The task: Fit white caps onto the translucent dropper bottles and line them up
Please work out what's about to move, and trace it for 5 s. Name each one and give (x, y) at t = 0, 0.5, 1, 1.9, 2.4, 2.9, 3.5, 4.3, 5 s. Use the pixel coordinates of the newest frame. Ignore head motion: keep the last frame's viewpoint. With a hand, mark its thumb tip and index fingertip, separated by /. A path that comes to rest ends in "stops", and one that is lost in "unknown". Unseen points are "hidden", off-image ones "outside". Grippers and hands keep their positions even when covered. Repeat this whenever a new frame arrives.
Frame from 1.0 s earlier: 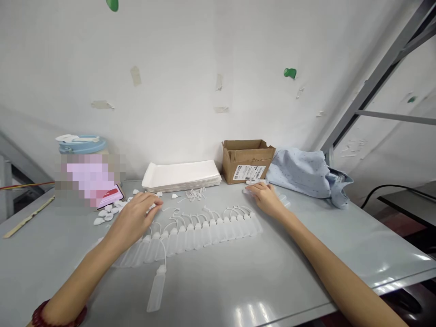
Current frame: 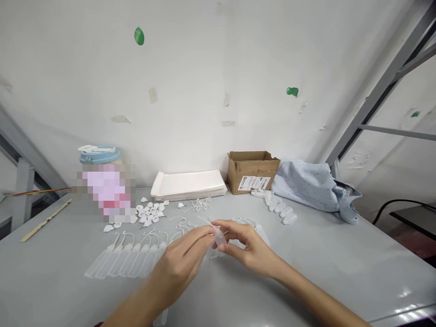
translucent dropper bottle with white cap: (161, 317) (161, 317) (161, 317) hidden hidden hidden (160, 309) (164, 308) (164, 308)
translucent dropper bottle: (220, 239) (220, 248) (220, 248) (172, 305) (171, 307) (171, 306) (171, 304) (176, 304) (176, 304)
white nozzle cap: (215, 229) (218, 232) (221, 233) hidden hidden (178, 280) stops
white nozzle cap: hidden hidden hidden hidden hidden hidden hidden (180, 220) (162, 209)
left hand: (202, 243)/(218, 242) (212, 247)/(221, 236) (214, 257)/(227, 242) (169, 317)/(182, 285) (170, 322)/(182, 292) (165, 323)/(178, 295) (167, 317)/(176, 295) (182, 218)/(182, 222) (178, 205)/(175, 209)
right hand: (218, 247)/(209, 225) (219, 249)/(213, 236) (220, 248)/(212, 236) (190, 316)/(181, 289) (185, 325)/(175, 300) (187, 321)/(178, 300) (191, 317)/(180, 297) (266, 196)/(261, 196) (262, 200)/(254, 194)

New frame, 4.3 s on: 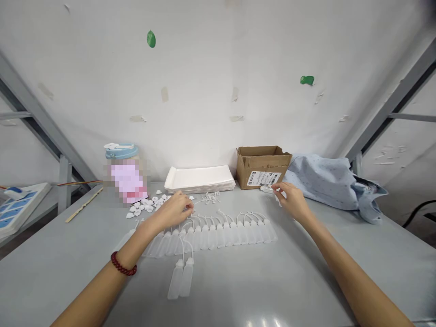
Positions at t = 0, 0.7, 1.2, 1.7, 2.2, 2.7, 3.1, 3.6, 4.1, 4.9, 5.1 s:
translucent dropper bottle: (268, 189) (268, 189) (267, 191) (241, 206) (229, 223) (227, 228) (227, 229) (227, 229) (227, 232) (209, 265) (201, 268)
white nozzle cap: (191, 211) (174, 200) (197, 199) (211, 211) (222, 218) (223, 218) (223, 222) (225, 219) (227, 221) (209, 246) (203, 250)
left hand: (192, 209)/(192, 213) (188, 197)/(186, 201) (197, 205)/(200, 208) (212, 214)/(214, 216) (221, 226)/(224, 222) (219, 222)/(222, 220) (223, 225)/(224, 224) (220, 228)/(227, 222) (220, 230)/(229, 224) (207, 272)/(211, 260) (195, 277)/(197, 275)
right hand: (276, 191)/(271, 191) (271, 196)/(263, 190) (277, 196)/(264, 191) (245, 208)/(239, 197) (231, 232)/(226, 215) (229, 233)/(222, 216) (229, 234)/(220, 221) (228, 232)/(224, 219) (227, 231)/(226, 224) (204, 258)/(204, 251) (202, 272)/(196, 262)

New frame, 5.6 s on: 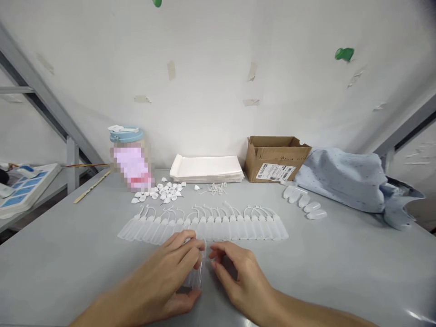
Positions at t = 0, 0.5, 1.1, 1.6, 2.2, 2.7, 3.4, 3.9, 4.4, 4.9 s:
translucent dropper bottle with white cap: (177, 275) (177, 275) (177, 275) (171, 269) (185, 269) stops
translucent dropper bottle: (189, 278) (189, 278) (189, 278) (189, 278) (194, 269) stops
left hand: (189, 279)/(198, 274) (190, 276)/(197, 272) (173, 290)/(158, 281) (180, 290)/(174, 266) (196, 279)/(201, 260) (196, 283)/(201, 258) (199, 282)/(202, 255) (203, 282)/(203, 257) (199, 279)/(202, 256) (198, 283)/(202, 256)
right hand: (217, 264)/(207, 254) (209, 282)/(202, 264) (208, 285)/(200, 262) (202, 294)/(199, 261) (210, 284)/(201, 259) stops

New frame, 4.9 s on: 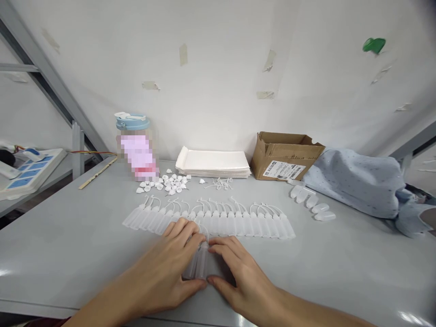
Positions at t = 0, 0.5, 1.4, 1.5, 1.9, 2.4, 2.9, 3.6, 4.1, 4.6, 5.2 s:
translucent dropper bottle with white cap: (190, 265) (180, 260) stops
translucent dropper bottle: hidden hidden hidden hidden hidden hidden (292, 189) (290, 189) (293, 191) (257, 209) (252, 215)
white nozzle cap: hidden hidden hidden hidden (206, 189) (205, 193) (202, 190) (200, 187) (220, 191) (236, 211) (242, 208)
translucent dropper bottle: (324, 215) (324, 215) (324, 215) (324, 215) (324, 215) (324, 215) (324, 215) (324, 215) (338, 224) (345, 225) (345, 225)
left hand: (202, 276)/(207, 250) (204, 260)/(203, 233) (220, 186)/(216, 190) (219, 185)/(216, 191) (208, 185)/(207, 189) (207, 183)/(207, 188) (204, 186)/(203, 191) (202, 186)/(204, 189) (219, 193)/(223, 198) (236, 210)/(238, 216) (239, 210)/(246, 217)
right hand: (214, 279)/(205, 252) (215, 273)/(208, 254) (285, 187)/(284, 185) (287, 189)/(285, 186) (289, 193)/(285, 188) (292, 193)/(291, 189) (291, 193)/(290, 191) (291, 192)/(288, 193) (287, 191)/(280, 188) (262, 202)/(251, 195) (245, 217)/(240, 210)

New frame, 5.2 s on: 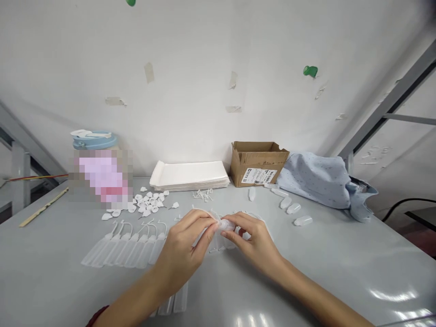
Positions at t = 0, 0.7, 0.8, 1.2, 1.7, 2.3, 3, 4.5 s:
translucent dropper bottle: (230, 227) (228, 230) (228, 229) (228, 230) (225, 228) (224, 234) (199, 286) (193, 287)
white nozzle cap: (218, 223) (219, 223) (219, 223) (218, 223) (221, 218) (225, 221) (200, 264) (194, 265)
left hand: (214, 225)/(222, 231) (215, 225)/(222, 226) (215, 226)/(221, 227) (216, 225)/(219, 226) (217, 229)/(222, 219) (223, 241)/(228, 220) (191, 298)/(203, 269) (157, 312)/(154, 275)
right hand: (224, 231)/(218, 223) (223, 234)/(220, 231) (223, 235)/(221, 236) (223, 237)/(217, 225) (224, 233)/(216, 218) (221, 237)/(221, 224) (206, 288)/(203, 283) (194, 318)/(195, 273)

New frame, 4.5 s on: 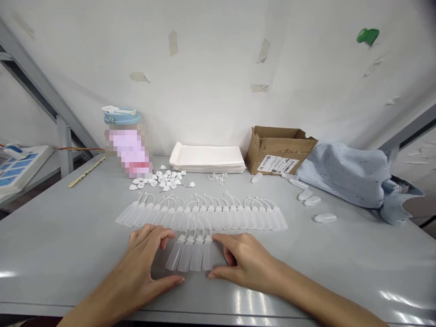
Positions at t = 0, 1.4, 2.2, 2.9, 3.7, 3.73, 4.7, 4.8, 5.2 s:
translucent dropper bottle: (257, 178) (257, 178) (257, 178) (257, 178) (257, 178) (257, 178) (250, 185) (243, 192) (238, 199)
white nozzle cap: (192, 184) (192, 184) (192, 184) (192, 184) hidden hidden (222, 190) (225, 191) (229, 195)
left hand: (176, 269)/(174, 240) (181, 269)/(170, 257) (183, 271)/(170, 260) (182, 215)/(171, 219) (215, 175)/(218, 179) (215, 174)/(217, 178) (221, 192)/(223, 193) (222, 193)/(226, 193) (227, 198)/(232, 201)
right hand: (208, 279)/(209, 245) (207, 280)/(210, 244) (207, 280)/(210, 244) (263, 203)/(259, 200) (274, 184)/(261, 175) (273, 184)/(260, 175) (257, 190)/(251, 177) (249, 199)/(242, 183) (243, 209)/(235, 190)

